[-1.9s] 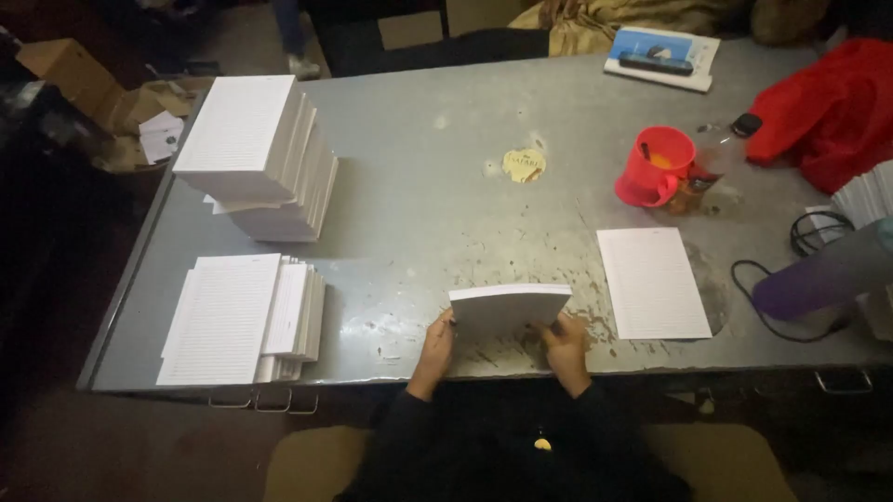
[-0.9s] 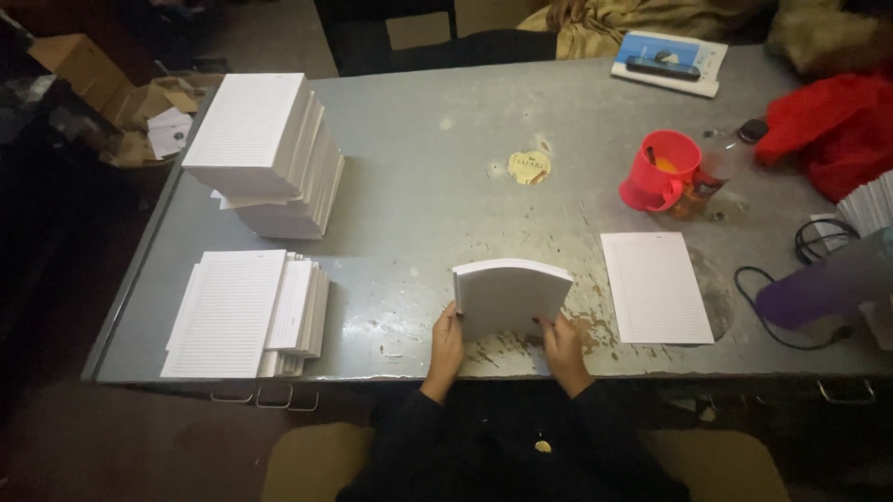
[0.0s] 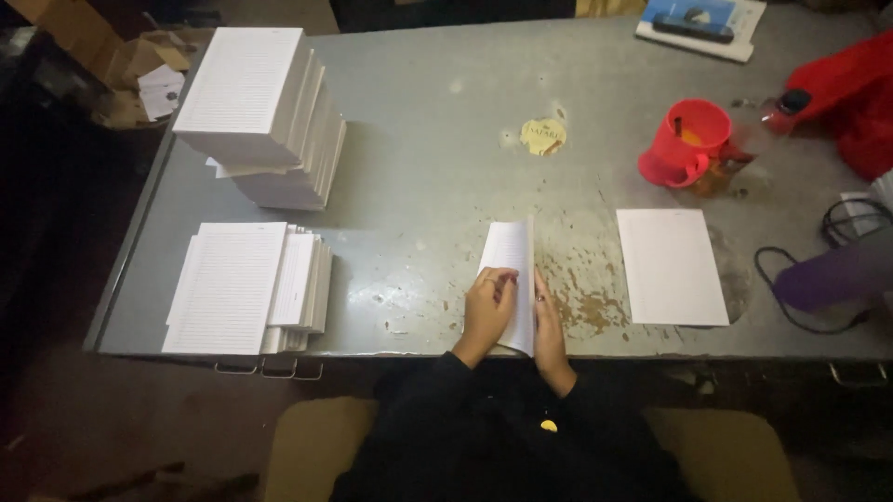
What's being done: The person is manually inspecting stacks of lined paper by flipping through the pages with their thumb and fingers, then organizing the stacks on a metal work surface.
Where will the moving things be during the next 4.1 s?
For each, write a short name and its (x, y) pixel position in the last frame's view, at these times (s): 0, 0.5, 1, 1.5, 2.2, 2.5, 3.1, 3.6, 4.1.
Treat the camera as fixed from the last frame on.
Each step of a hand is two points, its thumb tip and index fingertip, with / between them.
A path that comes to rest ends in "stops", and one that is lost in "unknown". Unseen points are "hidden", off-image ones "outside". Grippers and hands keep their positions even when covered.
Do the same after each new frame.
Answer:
left hand: (511, 281)/(516, 274) (508, 277)/(520, 275) (520, 279)/(522, 267) (527, 286)/(523, 266) (515, 265)/(512, 243) (522, 274)/(524, 262) stops
right hand: (540, 297)/(534, 270) (527, 290)/(549, 258) (514, 302)/(547, 258) (519, 308)/(552, 267) stops

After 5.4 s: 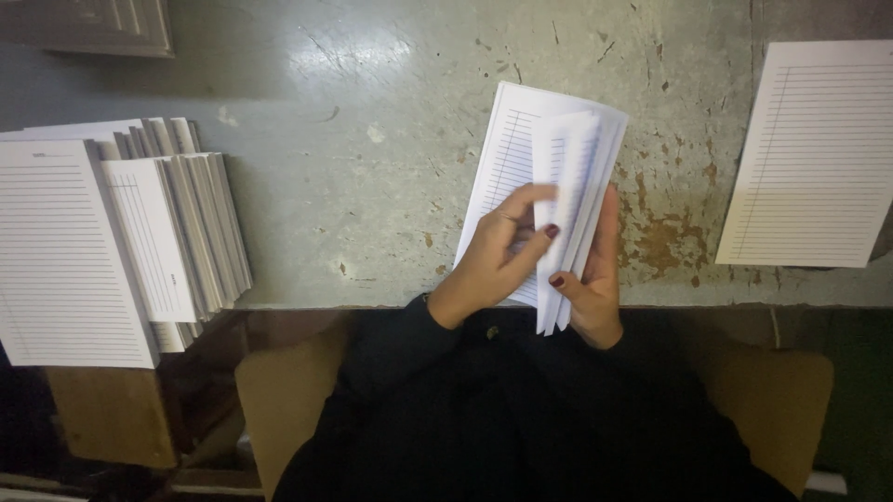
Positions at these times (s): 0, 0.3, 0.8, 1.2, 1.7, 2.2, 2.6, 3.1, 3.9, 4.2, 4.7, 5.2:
left hand: (549, 232)/(556, 200) (554, 231)/(570, 210) (564, 240)/(572, 210) (562, 236)/(572, 209) (566, 235)/(574, 211) (563, 236)/(571, 212) (542, 234)/(540, 176) (565, 242)/(572, 228) (553, 237)/(562, 206) (555, 237)/(571, 228) (569, 246)/(569, 230) (568, 245)/(570, 231)

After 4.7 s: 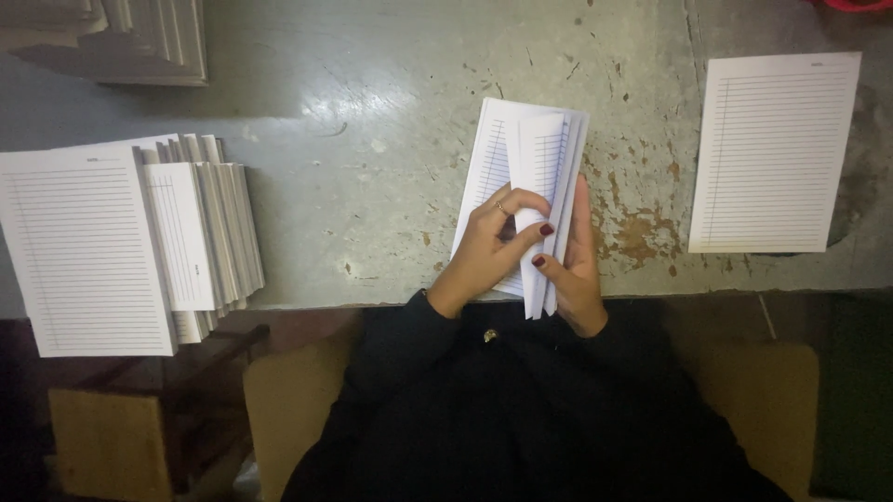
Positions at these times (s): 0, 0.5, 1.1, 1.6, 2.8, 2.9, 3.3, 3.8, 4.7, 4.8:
left hand: (548, 226)/(548, 213) (547, 225)/(549, 214) (539, 216)/(538, 173) (548, 228)/(550, 213) (543, 225)/(549, 214) (544, 225)/(550, 214) (543, 224)/(548, 215) (523, 215)/(516, 163) (546, 225)/(552, 206) (545, 224)/(552, 206)

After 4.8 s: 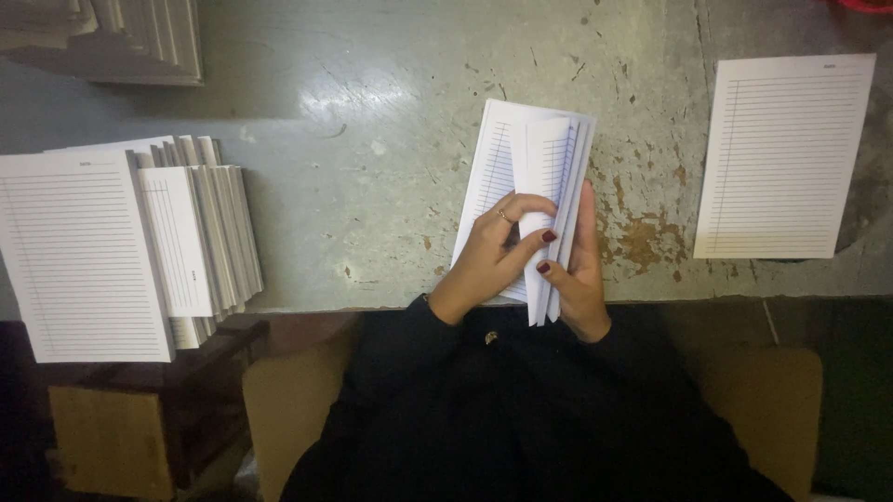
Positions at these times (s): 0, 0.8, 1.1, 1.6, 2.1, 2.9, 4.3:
stack of lined paper: (529, 201) (528, 200) (528, 200) (528, 200) (527, 201) (539, 225) (516, 220)
left hand: (548, 230)/(556, 213) (550, 235)/(555, 224) (548, 233)/(555, 223) (533, 224)/(527, 161) (551, 234)/(556, 223) (520, 232)/(511, 169) (482, 288)/(500, 249)

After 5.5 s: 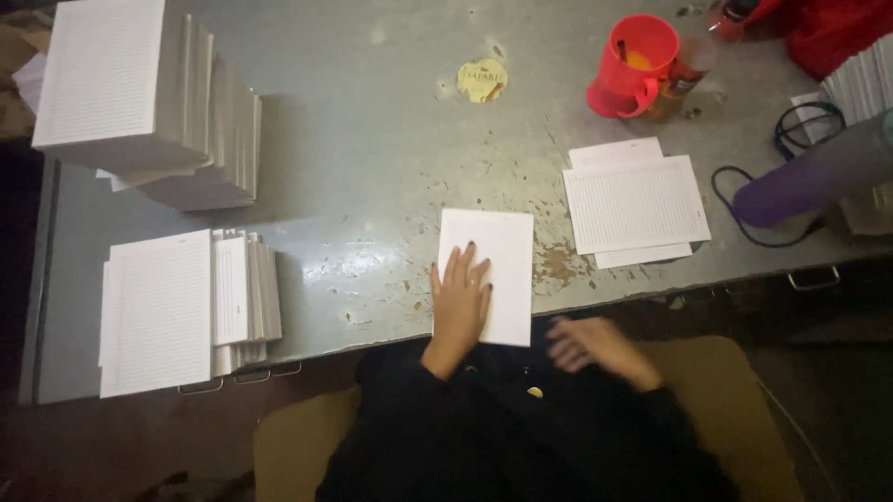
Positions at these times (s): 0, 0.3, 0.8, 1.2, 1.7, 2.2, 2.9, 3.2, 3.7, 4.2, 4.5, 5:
stack of lined paper: (488, 275) (498, 285) (489, 252) (474, 253) (463, 234) (467, 226) stops
left hand: (488, 283)/(490, 263) (492, 298)/(495, 279) (495, 267)/(496, 245) (492, 263)/(496, 248) (488, 246)/(482, 228) (486, 249)/(481, 223) (487, 243)/(483, 218) (486, 243)/(483, 219) (486, 243)/(484, 220) (470, 230)/(450, 198) (484, 241)/(487, 233) (483, 240)/(485, 234)
right hand: (564, 322)/(554, 335) (513, 323)/(521, 325) (511, 258)/(522, 231) (508, 281)/(509, 252) (485, 254)/(487, 217) (483, 253)/(496, 214) (495, 260)/(514, 223) stops

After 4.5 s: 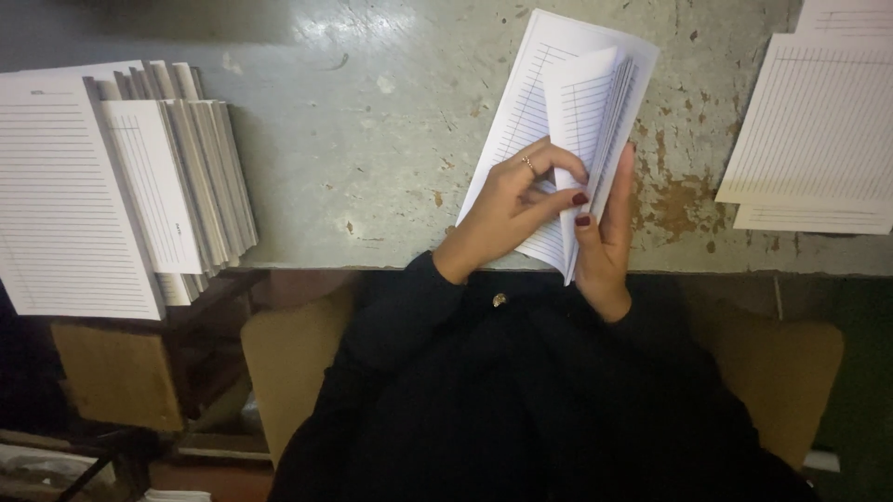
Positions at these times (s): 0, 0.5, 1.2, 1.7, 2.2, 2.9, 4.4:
left hand: (580, 192)/(590, 178) (580, 188)/(586, 176) (581, 192)/(592, 161) (579, 187)/(593, 155) (582, 190)/(592, 169) (561, 182)/(561, 119) (577, 192)/(593, 169)

